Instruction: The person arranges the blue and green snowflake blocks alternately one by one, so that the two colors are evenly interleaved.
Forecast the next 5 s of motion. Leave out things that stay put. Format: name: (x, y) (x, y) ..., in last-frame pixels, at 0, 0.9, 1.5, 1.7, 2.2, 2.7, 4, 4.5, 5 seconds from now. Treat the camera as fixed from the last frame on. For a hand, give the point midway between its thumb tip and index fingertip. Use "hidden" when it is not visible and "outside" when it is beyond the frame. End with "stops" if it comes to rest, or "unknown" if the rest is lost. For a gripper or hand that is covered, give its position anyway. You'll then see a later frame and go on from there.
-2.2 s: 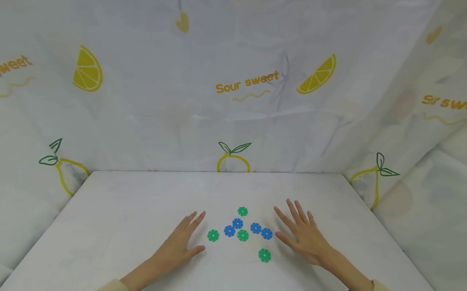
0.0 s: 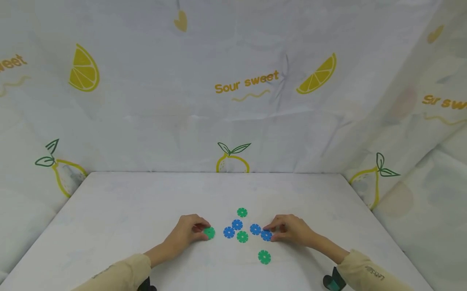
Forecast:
green snowflake block: (209, 233) (188, 205) (186, 202) stops
blue snowflake block: (266, 235) (266, 235) (266, 235) (266, 235) (266, 235) (268, 236) (265, 226) (252, 212) (239, 204)
left hand: (215, 234) (192, 206) stops
right hand: (273, 236) (273, 236) (273, 236) (273, 236) (273, 236) (274, 237) (271, 228) (258, 213) (244, 205)

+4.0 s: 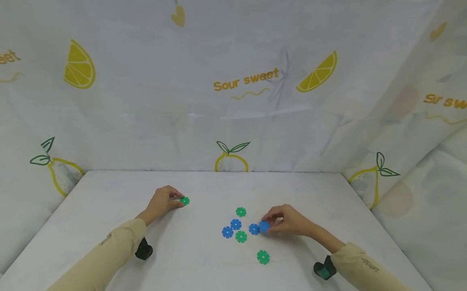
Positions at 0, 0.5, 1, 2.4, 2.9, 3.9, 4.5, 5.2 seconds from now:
blue snowflake block: (264, 226) (251, 212) (237, 203) (203, 201) (196, 200) stops
right hand: (270, 228) (257, 213) (243, 205) (209, 201) (201, 200) (200, 200) (200, 201) (211, 195)

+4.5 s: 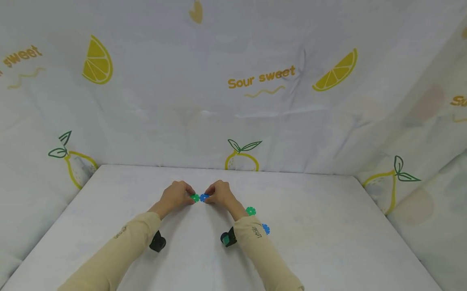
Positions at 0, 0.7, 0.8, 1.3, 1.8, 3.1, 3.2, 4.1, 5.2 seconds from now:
green snowflake block: (251, 212) (251, 212) (251, 212) (251, 212) (251, 212) (251, 212) (251, 212) (252, 211) (239, 199)
left hand: (199, 199) (199, 198) (201, 198) (209, 199) stops
right hand: (210, 199) (222, 194) (226, 193) (251, 200) (271, 213) (258, 210) (257, 211) (257, 212) (246, 200)

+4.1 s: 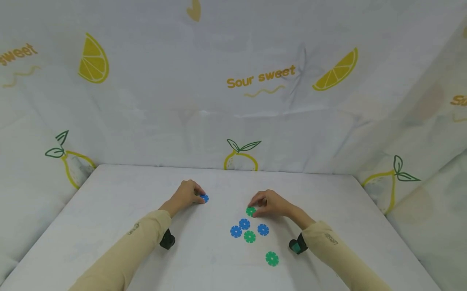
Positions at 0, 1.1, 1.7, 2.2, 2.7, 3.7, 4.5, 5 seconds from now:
green snowflake block: (251, 211) (239, 199) (223, 199) (215, 198) stops
right hand: (256, 212) (245, 200) (229, 200) (221, 198) stops

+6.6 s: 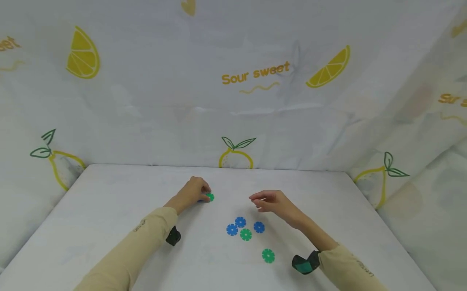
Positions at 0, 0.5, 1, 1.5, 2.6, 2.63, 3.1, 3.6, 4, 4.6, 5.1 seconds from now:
blue snowflake block: (259, 227) (259, 227) (259, 227) (259, 227) (260, 229) (260, 229) (260, 229) (260, 223) (258, 215) (247, 203) (237, 196)
right hand: (258, 202) (276, 218) (275, 231) (271, 229) (265, 230) (265, 230) (264, 230) (266, 224) (263, 215) (253, 205) (243, 197)

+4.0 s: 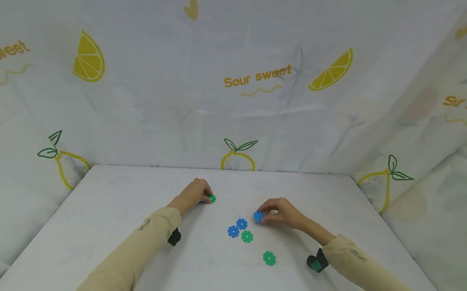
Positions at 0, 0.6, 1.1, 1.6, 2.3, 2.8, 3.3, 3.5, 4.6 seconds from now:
blue snowflake block: (259, 217) (248, 205) (239, 198) (231, 198) (223, 197) stops
right hand: (264, 218) (254, 207) (245, 199) (237, 199) (229, 197) stops

